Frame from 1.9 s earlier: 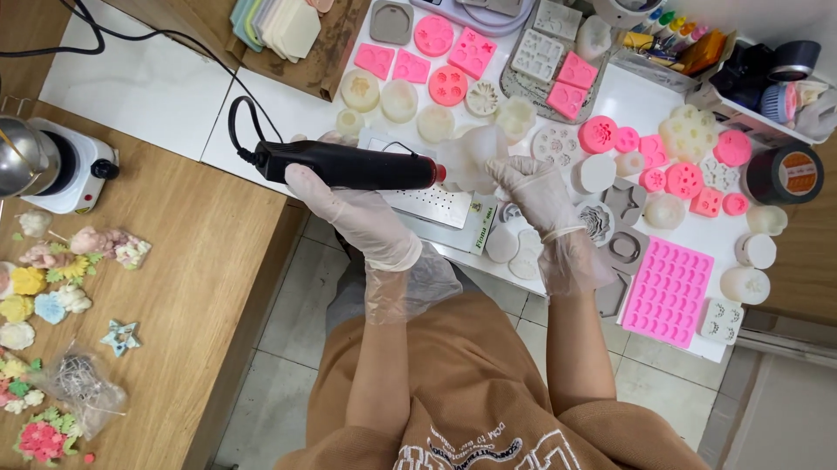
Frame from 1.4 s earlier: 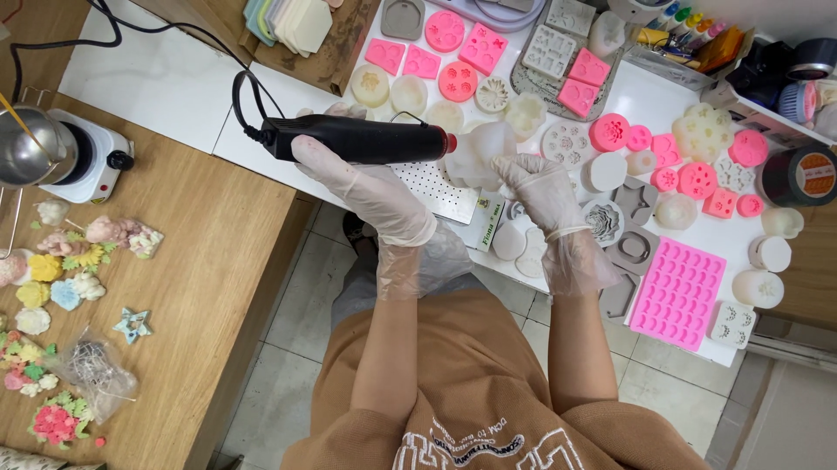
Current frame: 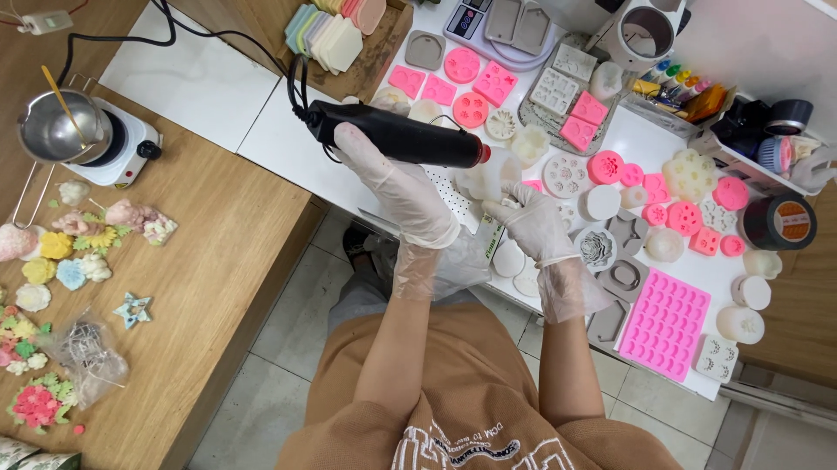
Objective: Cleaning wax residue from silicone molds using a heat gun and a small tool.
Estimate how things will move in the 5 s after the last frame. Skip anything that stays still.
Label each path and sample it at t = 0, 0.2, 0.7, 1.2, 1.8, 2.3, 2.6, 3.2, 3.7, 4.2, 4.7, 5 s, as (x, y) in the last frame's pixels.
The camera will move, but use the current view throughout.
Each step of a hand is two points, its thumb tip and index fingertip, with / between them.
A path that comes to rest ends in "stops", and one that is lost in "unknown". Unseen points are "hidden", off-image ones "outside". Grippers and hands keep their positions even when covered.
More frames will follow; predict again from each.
black heat gun with red nozzle: (396, 136) (403, 135) (402, 166) (398, 176) (390, 184) (386, 181) (398, 172) (415, 171) (416, 165) (339, 177) (182, 216) (213, 247)
left hand: (345, 139)/(359, 112) (353, 125)/(367, 99) (355, 170)/(360, 143) (354, 185)/(361, 161) (343, 185)/(359, 163) (332, 185)/(351, 163) (342, 172)/(371, 152) (348, 176)/(369, 142) (350, 167)/(370, 136) (287, 154)/(290, 158) (190, 197)/(162, 193) (176, 208)/(179, 212)
right hand: (486, 209)/(493, 190) (480, 209)/(487, 187) (480, 206)/(486, 189) (481, 207)/(488, 188) (484, 209)/(490, 196) (483, 210)/(487, 199) (486, 208)/(488, 199) (476, 212)/(492, 196) (482, 215)/(492, 197) (490, 217)/(497, 205) (485, 216)/(494, 202) (492, 219)/(496, 210)

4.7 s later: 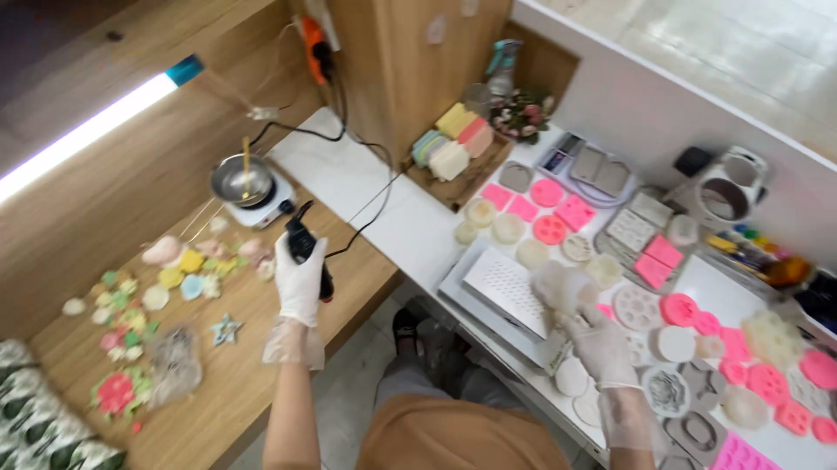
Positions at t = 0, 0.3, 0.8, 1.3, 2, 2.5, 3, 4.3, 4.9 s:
black heat gun with red nozzle: (309, 255) (310, 288) (312, 289) (321, 271) (313, 300) stops
large translucent silicone mold: (562, 287) (571, 292) (569, 293) (566, 298) (549, 289) (538, 282) (534, 289) (498, 309) (508, 306)
left hand: (323, 241)/(304, 234) (300, 249)/(298, 253) (326, 269)/(315, 270) (339, 268)/(310, 262) (685, 391)/(641, 284) (507, 330)/(494, 268) (526, 330)/(498, 270) (476, 322)/(491, 320) (504, 312)/(496, 316)
right hand: (557, 317)/(566, 307) (562, 322)/(566, 316) (559, 324)/(575, 313) (555, 322)/(575, 315) (564, 307)/(548, 312) (544, 300)/(540, 315) (538, 311)/(528, 314) (522, 334)/(526, 320) (550, 324)/(552, 319)

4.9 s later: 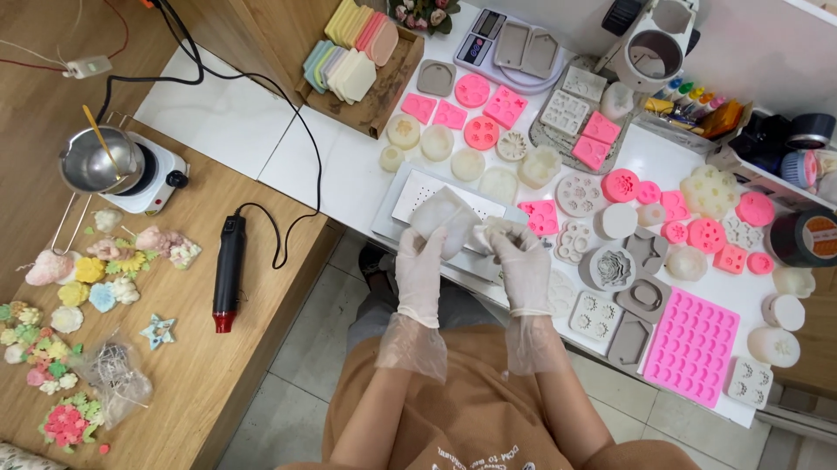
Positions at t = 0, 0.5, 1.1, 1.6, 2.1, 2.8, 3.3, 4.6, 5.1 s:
small crumpled white wipe: (483, 235) (465, 224) (482, 219) (464, 228) (462, 247) (461, 241) (453, 282) (461, 246) (477, 270)
left hand: (439, 231)/(433, 236) (437, 233)/(434, 219) (436, 234)/(432, 219) (432, 237)/(431, 223) (427, 241)/(431, 231) (423, 243)/(425, 236) (424, 241)/(432, 238) (429, 239)/(433, 245) (424, 240)/(430, 238)
right hand: (486, 232)/(489, 225) (465, 228)/(471, 218) (483, 222)/(492, 216) (463, 241)/(463, 228) (472, 258)/(464, 249) (462, 253)/(461, 243) (453, 289)/(452, 283) (458, 255)/(465, 250) (475, 284)/(477, 276)

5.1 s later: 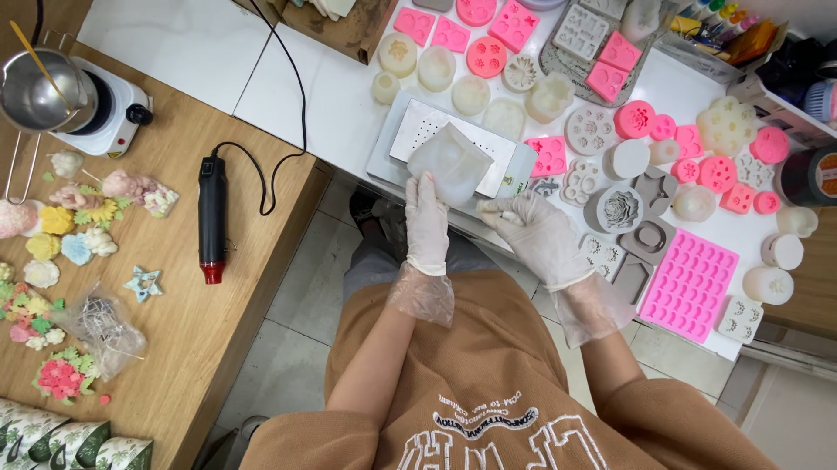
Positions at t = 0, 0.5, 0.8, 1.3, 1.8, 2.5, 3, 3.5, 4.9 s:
large translucent silicone mold: (449, 163) (452, 162) (451, 157) (453, 154) (455, 157) (461, 149) stops
small crumpled white wipe: (487, 208) (459, 187) (474, 174) (481, 174) (487, 174) hidden hidden hidden hidden
left hand: (425, 176)/(431, 173) (426, 174)/(436, 174) (425, 171)/(436, 168) (435, 167)/(452, 170) (429, 168)/(439, 162) (349, 112)/(331, 96) (381, 56)/(316, 22) (327, 22)/(332, 17) outside
right hand: (484, 223)/(486, 214) (468, 196)/(459, 194) (473, 183)/(473, 173) (460, 180)/(466, 172) (486, 174)/(489, 178) (410, 275)/(419, 239) (384, 244)/(405, 216) (362, 320)/(382, 309) (395, 287)/(416, 282)

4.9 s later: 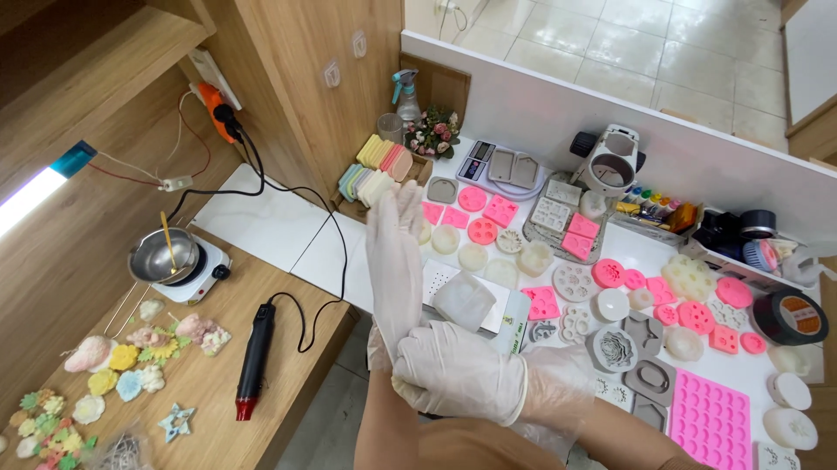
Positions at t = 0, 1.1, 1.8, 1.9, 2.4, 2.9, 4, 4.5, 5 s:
large translucent silicone mold: (464, 300) (464, 300) (464, 300) (464, 300) (464, 300) (459, 290) (380, 287) (394, 255) (411, 260)
small crumpled white wipe: hidden hidden (560, 254) (562, 251) (551, 260) (506, 294) (523, 295) (529, 296) (512, 285)
left hand: (386, 199)/(405, 183) (546, 338)/(531, 300) (560, 343)/(544, 338) (559, 344)/(543, 339) (556, 354)/(535, 354) (462, 307)/(462, 303) (360, 286)/(391, 264) (367, 273)/(366, 240) (422, 306)/(402, 279)
right hand: (401, 387)/(418, 381) (555, 218)/(552, 211) (595, 234)/(559, 249) (587, 223)/(558, 236) (555, 243)/(536, 235) (515, 293)/(516, 285) (533, 295)/(528, 288) (542, 297)/(535, 285) (502, 292)/(501, 265)

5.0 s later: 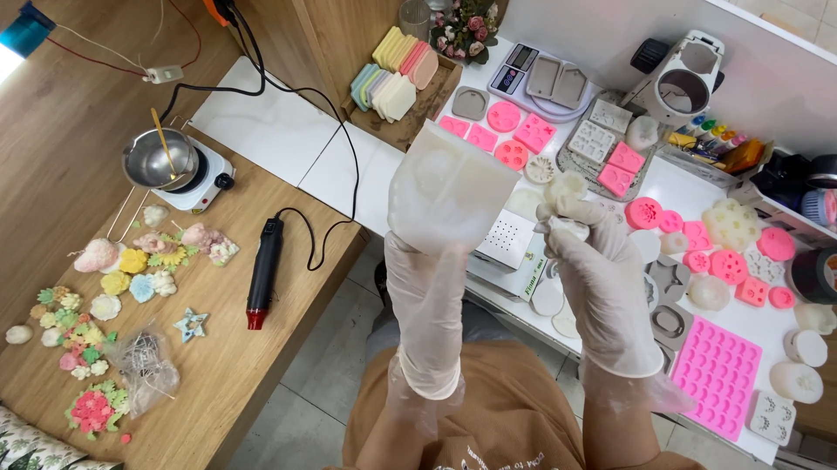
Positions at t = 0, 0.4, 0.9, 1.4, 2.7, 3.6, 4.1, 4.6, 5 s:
large translucent silicone mold: (447, 189) (457, 219) (473, 227) (486, 210) (485, 216) (523, 228) (519, 217) (481, 206) (469, 224)
small crumpled white wipe: (565, 230) (569, 246) (570, 243) (566, 224) (600, 240) (597, 249) (595, 254) (613, 266) hidden
left hand: (460, 247)/(437, 212) (505, 276)/(489, 253) (525, 267)/(505, 252) (515, 260)/(503, 257) (513, 269)/(513, 261) (525, 300)/(497, 289) (518, 281)/(500, 274) (475, 258)/(463, 254) (498, 268)/(475, 281)
right hand: (552, 237)/(555, 205) (527, 230)/(547, 222) (521, 226)/(547, 217) (529, 206)/(558, 197) (562, 222)/(580, 216) (540, 284)/(559, 255) (559, 235)/(580, 223) (576, 243)/(595, 226) (497, 255)/(504, 234)

